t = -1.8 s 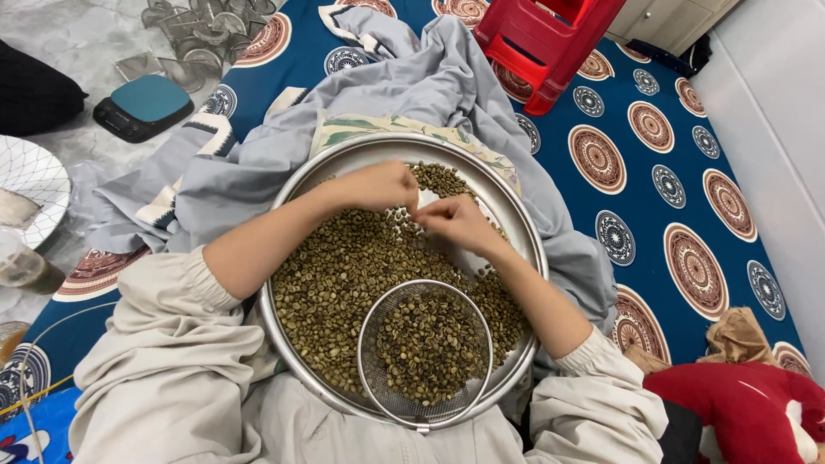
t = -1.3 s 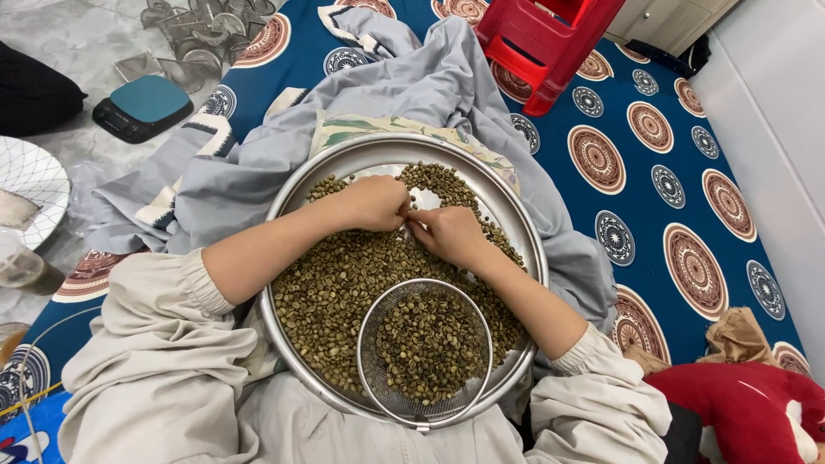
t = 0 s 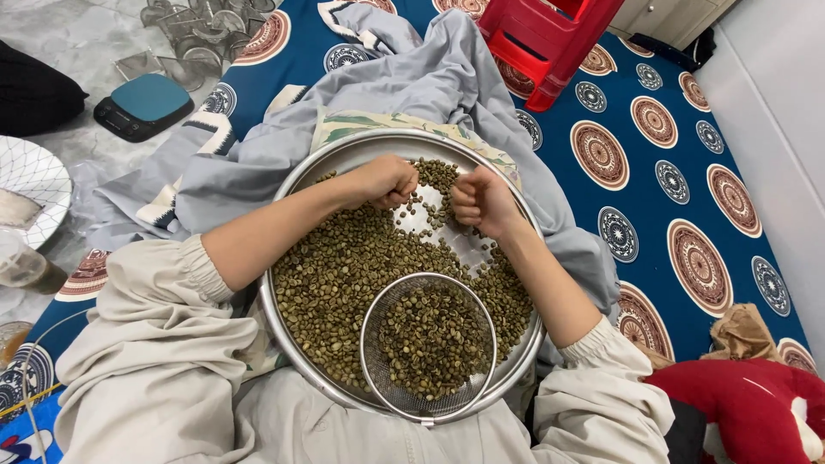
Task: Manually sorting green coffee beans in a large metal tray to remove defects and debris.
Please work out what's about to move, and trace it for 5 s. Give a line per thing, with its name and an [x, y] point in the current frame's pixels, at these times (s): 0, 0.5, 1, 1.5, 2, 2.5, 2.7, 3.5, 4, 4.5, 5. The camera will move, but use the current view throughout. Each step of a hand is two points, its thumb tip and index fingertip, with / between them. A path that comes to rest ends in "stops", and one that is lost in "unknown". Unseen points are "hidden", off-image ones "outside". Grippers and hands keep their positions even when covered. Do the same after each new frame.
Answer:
handful of green coffee beans: [458, 187] [411, 224] [410, 224] [405, 235] [408, 227] [454, 232] [429, 333] hidden hidden hidden hidden
handful of green coffee beans: [407, 189] [391, 168] [394, 172] [394, 169] [397, 169] [409, 166] [423, 194] [454, 349] hidden hidden hidden
left hand: [408, 184]/[404, 190] [393, 163]/[392, 167] [393, 170]/[390, 175] [394, 167]/[391, 174] [397, 167]/[393, 178] [406, 161]/[405, 172] [417, 197]/[416, 207] [402, 338]/[468, 368] [462, 279]/[502, 288] [423, 164]/[428, 165] [416, 183]/[417, 180]
right hand: [467, 175]/[476, 187] [417, 226]/[412, 222] [410, 225]/[407, 228] [412, 237]/[406, 232] [413, 231]/[407, 225] [462, 238]/[457, 237] [451, 348]/[433, 342] [476, 206]/[468, 198] [453, 184]/[453, 180] [449, 185]/[445, 170] [449, 173]/[444, 176]

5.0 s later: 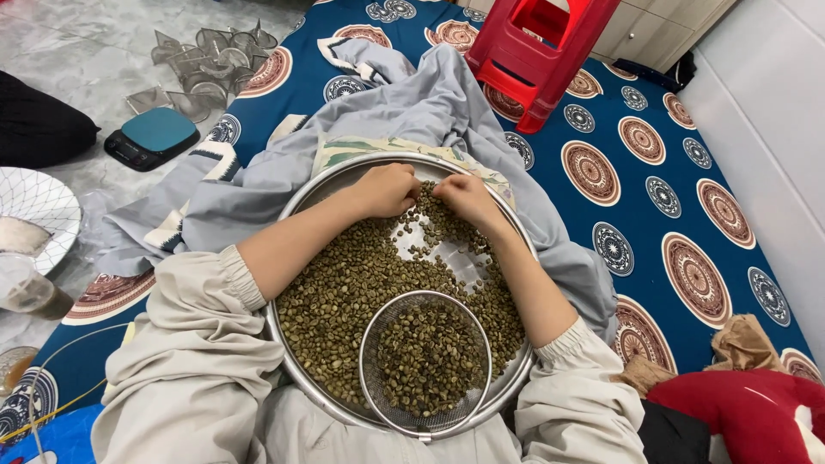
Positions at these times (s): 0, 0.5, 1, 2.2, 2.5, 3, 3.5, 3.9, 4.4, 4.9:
left hand: [409, 201]/[410, 199] [409, 198]/[409, 198] [409, 201]/[409, 198] [411, 185]/[406, 193] [410, 195]/[414, 191] [410, 197]/[411, 190] [409, 195]/[411, 193] [406, 193]/[409, 193] [409, 193]/[412, 192] [412, 198]/[414, 195]
right hand: [440, 191]/[435, 194] [423, 205]/[420, 198] [423, 205]/[423, 202] [461, 176]/[454, 180] [456, 178]/[450, 181] [448, 193]/[434, 194] [437, 197]/[431, 189] [440, 196]/[437, 193] [446, 189]/[435, 196] [430, 199]/[428, 195]

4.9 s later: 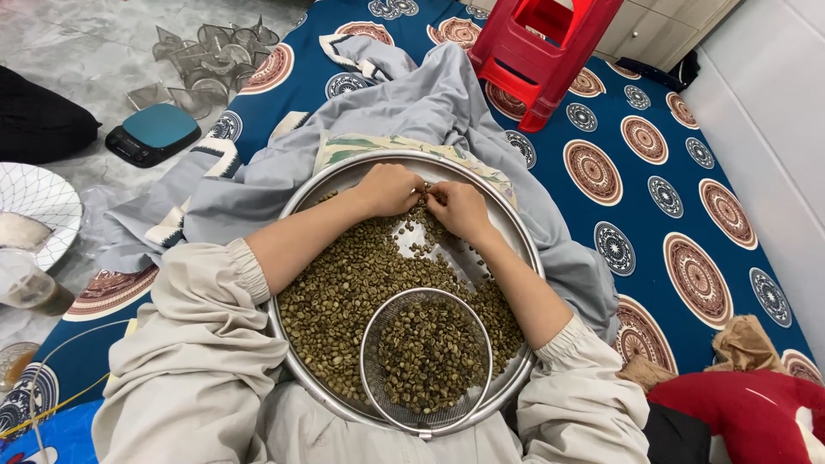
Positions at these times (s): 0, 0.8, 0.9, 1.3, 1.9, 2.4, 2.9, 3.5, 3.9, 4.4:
left hand: [414, 196]/[415, 193] [410, 171]/[409, 182] [410, 180]/[407, 194] [408, 196]/[410, 194] [419, 194]/[409, 190] [419, 192]/[408, 205] [408, 201]/[409, 199] [401, 154]/[397, 158] [401, 165]/[407, 172] [403, 191]/[401, 189]
right hand: [431, 197]/[429, 193] [441, 183]/[436, 183] [436, 196]/[428, 190] [427, 198]/[423, 194] [427, 205]/[429, 202] [430, 191]/[424, 189] [427, 207]/[425, 200] [433, 203]/[418, 201] [425, 213]/[416, 205] [421, 206]/[418, 202]

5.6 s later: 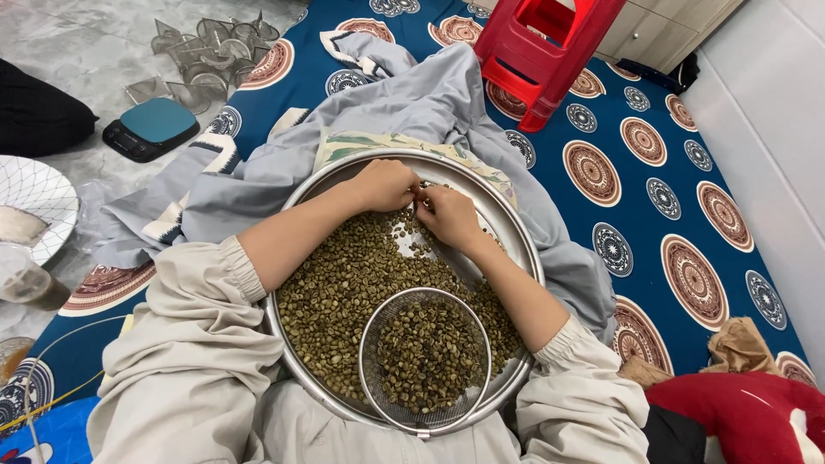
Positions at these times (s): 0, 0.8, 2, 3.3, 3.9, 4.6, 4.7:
left hand: [410, 196]/[411, 198] [409, 182]/[406, 185] [412, 201]/[412, 200] [404, 169]/[411, 181] [410, 187]/[416, 184] [414, 197]/[425, 199] [414, 196]/[426, 199]
right hand: [419, 207]/[419, 201] [446, 203]/[434, 214] [429, 205]/[428, 201] [436, 200]/[420, 185] [435, 197]/[433, 193] [466, 180]/[459, 175] [464, 182]/[454, 180]

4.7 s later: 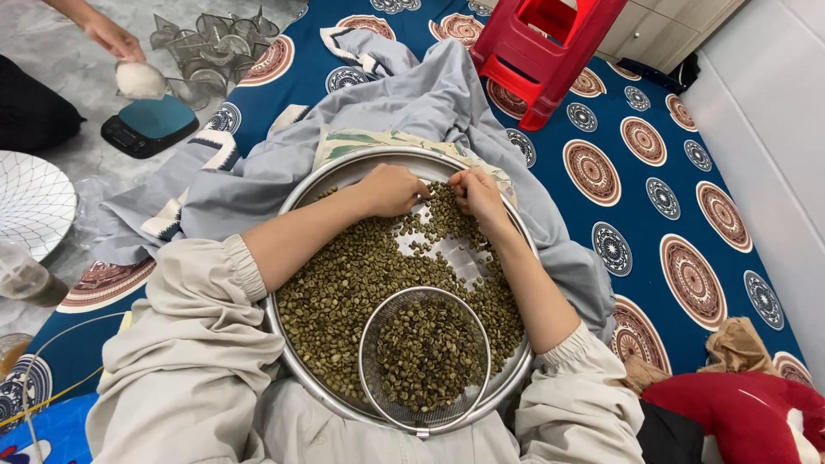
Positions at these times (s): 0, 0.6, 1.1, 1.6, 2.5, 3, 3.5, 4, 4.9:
left hand: [413, 196]/[425, 198] [414, 202]/[420, 202] [410, 188]/[408, 186] [403, 161]/[398, 164] [416, 197]/[418, 197] [414, 192]/[417, 192] [415, 191]/[417, 191] [415, 193]/[413, 191] [394, 186]/[394, 187]
right hand: [462, 181]/[452, 180] [460, 183]/[446, 176] [447, 191]/[440, 184] [439, 189]/[435, 186] [449, 203]/[445, 200] [430, 204]/[431, 200] [470, 172]/[458, 165] [436, 194]/[429, 188] [445, 183]/[435, 186]

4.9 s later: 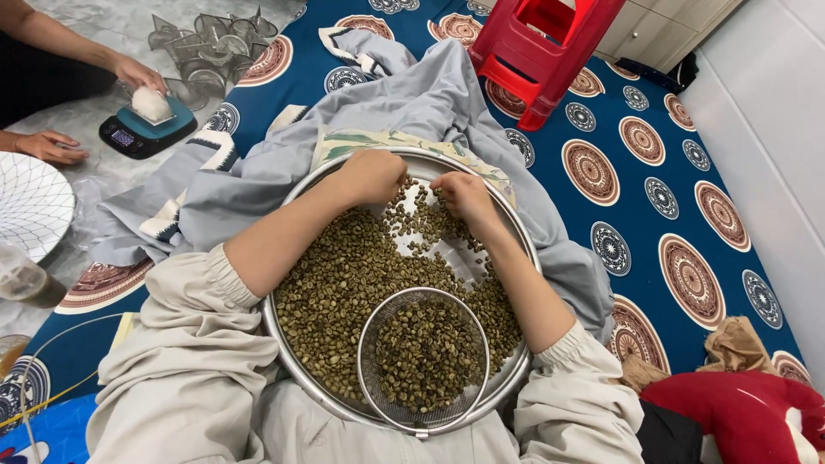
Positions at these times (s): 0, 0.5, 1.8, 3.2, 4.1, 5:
left hand: [393, 185]/[393, 186] [390, 197]/[387, 192] [406, 196]/[405, 192] [397, 186]/[401, 185] stops
right hand: [445, 182]/[434, 185] [409, 200]/[406, 193] [416, 200]/[416, 193] [427, 199]/[424, 196] [441, 181]/[438, 184] [429, 201]/[424, 195]

